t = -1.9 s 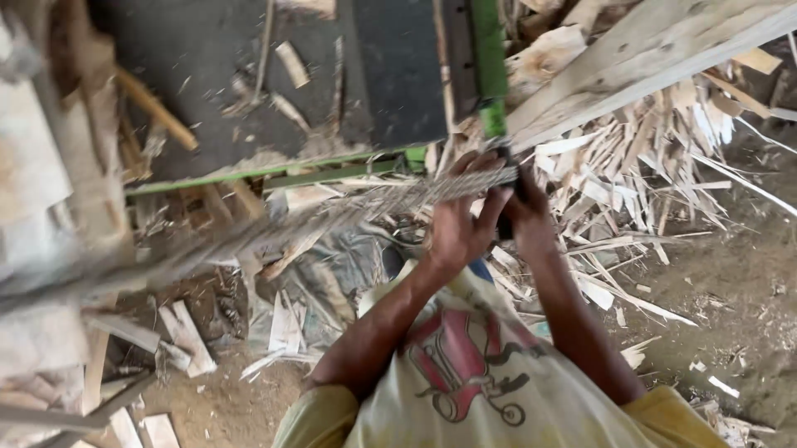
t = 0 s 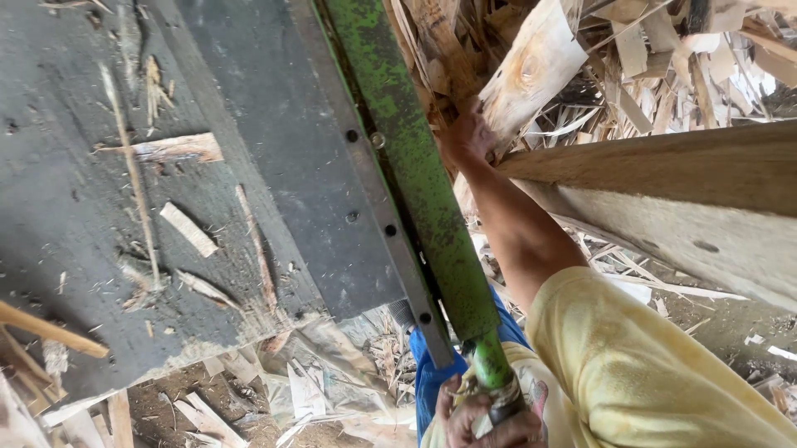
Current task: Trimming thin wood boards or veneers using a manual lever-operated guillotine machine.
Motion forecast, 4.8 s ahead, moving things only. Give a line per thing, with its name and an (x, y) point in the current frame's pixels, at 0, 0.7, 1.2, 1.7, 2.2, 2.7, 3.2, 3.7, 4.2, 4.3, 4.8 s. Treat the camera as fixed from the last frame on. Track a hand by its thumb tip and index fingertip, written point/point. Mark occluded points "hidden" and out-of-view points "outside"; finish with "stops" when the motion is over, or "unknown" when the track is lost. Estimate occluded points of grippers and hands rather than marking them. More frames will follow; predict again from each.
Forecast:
green guillotine blade lever with black handle: (417, 187) (413, 234) (439, 440) (407, 231) (399, 256) hidden outside outside outside outside outside
wide veneer piece with a knot: (529, 68) outside (173, 149) (10, 236) stops
long tapered veneer strip: hidden hidden hidden hidden (409, 52) (502, 33) hidden (195, 230) (214, 321) (244, 320) (224, 295)
left hand: (536, 415)/(519, 410) outside outside outside outside outside outside (317, 367)/(295, 334) outside/(236, 423) outside/(234, 432) (266, 436)/(321, 406)
right hand: (450, 122)/(471, 104) (541, 51)/outside unknown

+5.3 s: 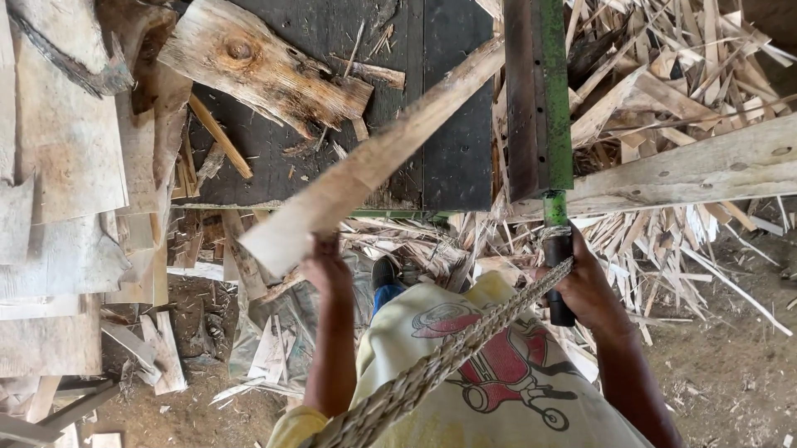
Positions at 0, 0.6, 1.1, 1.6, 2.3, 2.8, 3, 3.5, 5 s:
green guillotine blade lever with black handle: (548, 112) (568, 115) (540, 112) (550, 96) (548, 100) (563, 99) (566, 103) (563, 107) (573, 111)
long tapered veneer strip: (389, 149) (365, 84) (349, 90) (353, 69) (351, 72) (393, 84) (426, 95) (482, 122) (482, 89)
left hand: (311, 235)/(324, 231) (225, 82)/(219, 91) (257, 106)/(245, 101) (377, 180)/(378, 182) (331, 188)/(322, 178) (352, 184)/(365, 188) (386, 195)/(394, 197) (437, 204)/(440, 190) (466, 151)/(454, 130)
right hand: (533, 268)/(556, 219) (560, 267)/(578, 216) (520, 254)/(552, 219) (531, 252)/(555, 218) (530, 253)/(552, 223) (546, 261)/(555, 239) (548, 257)/(560, 232) (546, 258)/(558, 233) (554, 256)/(582, 211)

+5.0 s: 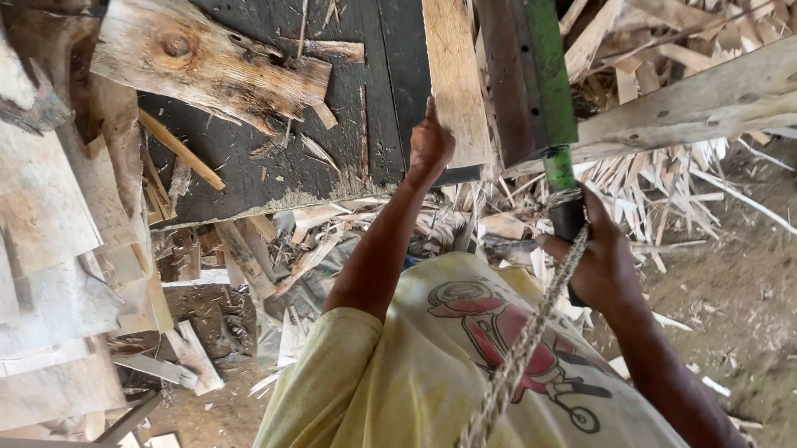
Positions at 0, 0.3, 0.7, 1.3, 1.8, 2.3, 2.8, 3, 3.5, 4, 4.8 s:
green guillotine blade lever with black handle: (539, 87) (500, 103) (502, 89) (501, 100) (507, 103) (532, 113) (491, 112) (502, 114) (510, 101) (514, 91) (517, 88)
long tapered veneer strip: (453, 62) (460, 71) (438, 67) (436, 87) (424, 91) (437, 91) (382, 131) (341, 147) (383, 99) (387, 90) (454, 68)
left hand: (443, 131)/(428, 110) (449, 141)/(444, 110) (445, 150)/(428, 118) (446, 176)/(430, 150) (427, 189)/(414, 163) (437, 142)/(424, 121) (382, 227)/(367, 200) (355, 249)/(338, 225) (406, 218)/(365, 185) (393, 205)/(398, 198) (447, 159)/(431, 120)
right hand: (537, 242)/(563, 191) (506, 245)/(515, 224) (500, 238)/(520, 224) (497, 241)/(515, 218) (499, 245)/(519, 226) (521, 247)/(540, 223) (488, 238)/(508, 220) (495, 243)/(512, 224) (504, 249)/(526, 236) (510, 250)/(527, 227) (514, 243)/(538, 206)

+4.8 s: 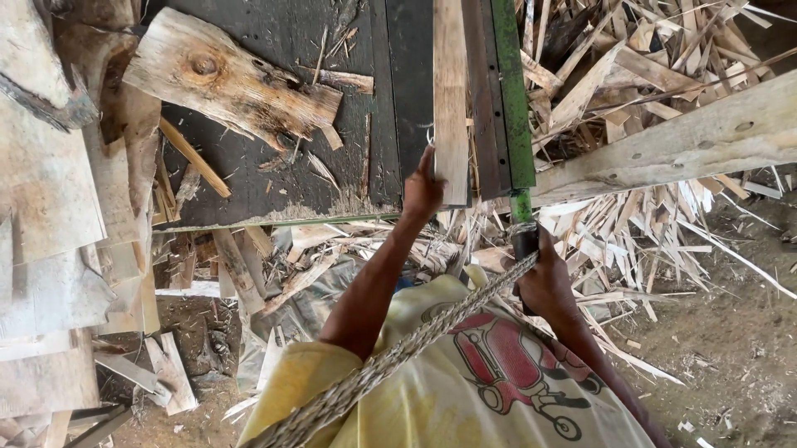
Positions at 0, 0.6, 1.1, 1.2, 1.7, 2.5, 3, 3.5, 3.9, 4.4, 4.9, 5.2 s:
green guillotine blade lever with black handle: (508, 112) (514, 112) (510, 119) (510, 116) (519, 128) (509, 131) (504, 124) (493, 109) (462, 100) stops
long tapered veneer strip: (451, 93) (446, 91) (457, 88) (456, 88) (458, 100) (453, 104) (350, 111) (330, 128) (258, 172) outside hidden hidden
left hand: (443, 178)/(428, 141) (449, 176)/(431, 140) (455, 165)/(436, 126) (451, 165)/(436, 126) (442, 160)/(434, 161) (458, 176)/(444, 143) (378, 228)/(371, 209) (360, 261)/(358, 244) (332, 309)/(324, 287) outside (243, 287)/(248, 270) (213, 291)/(219, 274)
right hand: (505, 258)/(528, 223) (508, 259)/(532, 220) (505, 258)/(531, 224) (506, 258)/(531, 224) (521, 264)/(539, 228) (503, 264)/(523, 245) (508, 263)/(528, 249) (501, 259)/(522, 248) (502, 245)/(488, 241) (373, 259)/(370, 252) (278, 208)/(275, 183) (283, 156)/(272, 119)

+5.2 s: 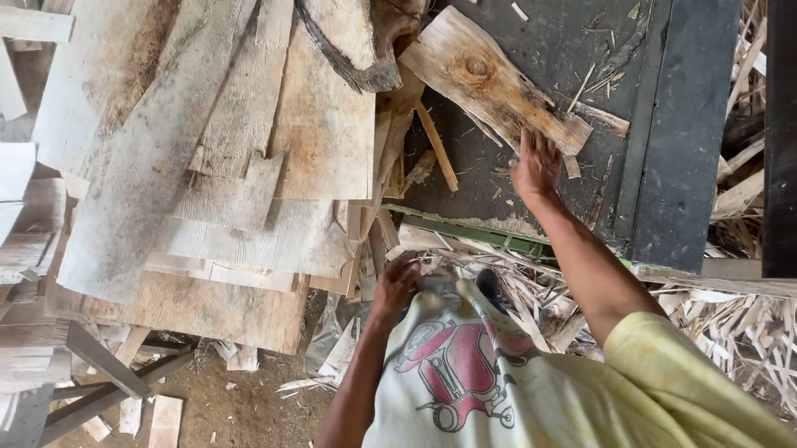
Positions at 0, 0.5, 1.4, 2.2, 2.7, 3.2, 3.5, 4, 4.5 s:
green guillotine blade lever with black handle: (782, 162) (782, 162) (782, 162) (782, 162) outside outside outside (739, 192) outside
wide veneer piece with a knot: (494, 86) (513, 125) (548, 212) (604, 227) (660, 173) (684, 146) (676, 145) (661, 150) (665, 145)
left hand: (417, 271)/(415, 255) (450, 242)/(433, 212) (509, 263)/(502, 246) (548, 285)/(547, 280) (615, 240)/(604, 230) (657, 201)/(639, 191) (644, 199)/(626, 188) (628, 205)/(608, 191) (666, 215)/(643, 172)
right hand: (517, 163)/(530, 127) (596, 184)/(599, 172) (601, 306)/(598, 290) (629, 281)/(620, 276) outside (740, 337)/(765, 312) outside (684, 323)/(711, 306) (766, 338)/(775, 324)

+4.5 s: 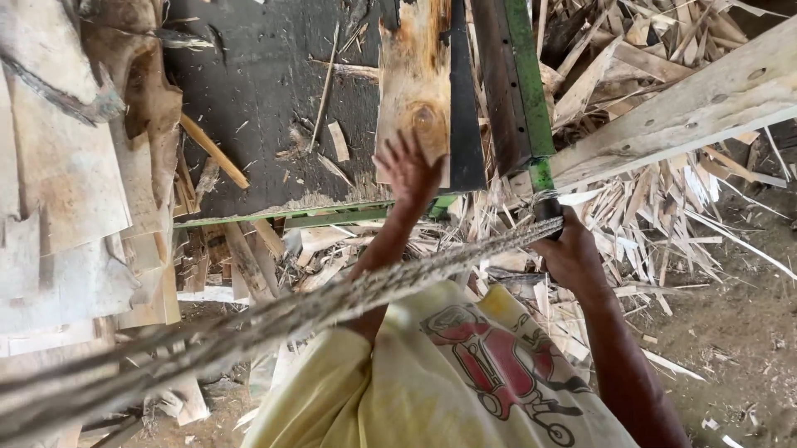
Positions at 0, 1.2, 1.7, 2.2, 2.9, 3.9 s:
green guillotine blade lever with black handle: (521, 100) (526, 99) (511, 107) (520, 105) (509, 100) (513, 116)
wide veneer piece with a knot: (415, 90) (447, 77) (446, 79) (448, 83) (400, 91) (404, 109)
left hand: (440, 154)/(403, 122) (431, 133)/(413, 98) (431, 135)/(415, 97) (424, 134)/(413, 97) (370, 156)/(366, 150) (313, 106)/(303, 89)
right hand: (533, 239)/(543, 223) (536, 236)/(553, 208) (523, 236)/(539, 210) (536, 232)/(550, 203) (531, 247)/(536, 222) (532, 247)/(546, 221)

